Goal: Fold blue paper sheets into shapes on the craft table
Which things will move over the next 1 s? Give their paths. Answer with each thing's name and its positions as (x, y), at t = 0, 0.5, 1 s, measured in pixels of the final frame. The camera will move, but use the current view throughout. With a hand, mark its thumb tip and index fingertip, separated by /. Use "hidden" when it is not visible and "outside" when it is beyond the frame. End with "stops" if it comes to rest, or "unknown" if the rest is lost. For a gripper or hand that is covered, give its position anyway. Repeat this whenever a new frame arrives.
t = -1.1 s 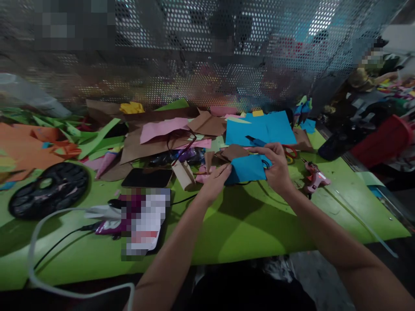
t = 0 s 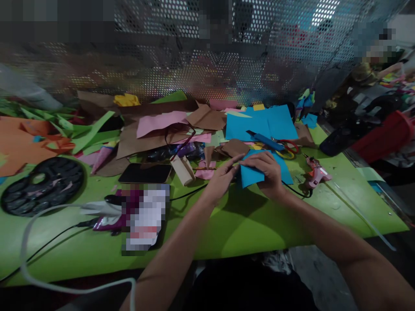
left hand: (244, 164)/(245, 156) (244, 169)/(245, 160) (242, 165)/(238, 160)
right hand: (247, 169)/(240, 164) (249, 165)/(246, 165) (253, 161)/(250, 155)

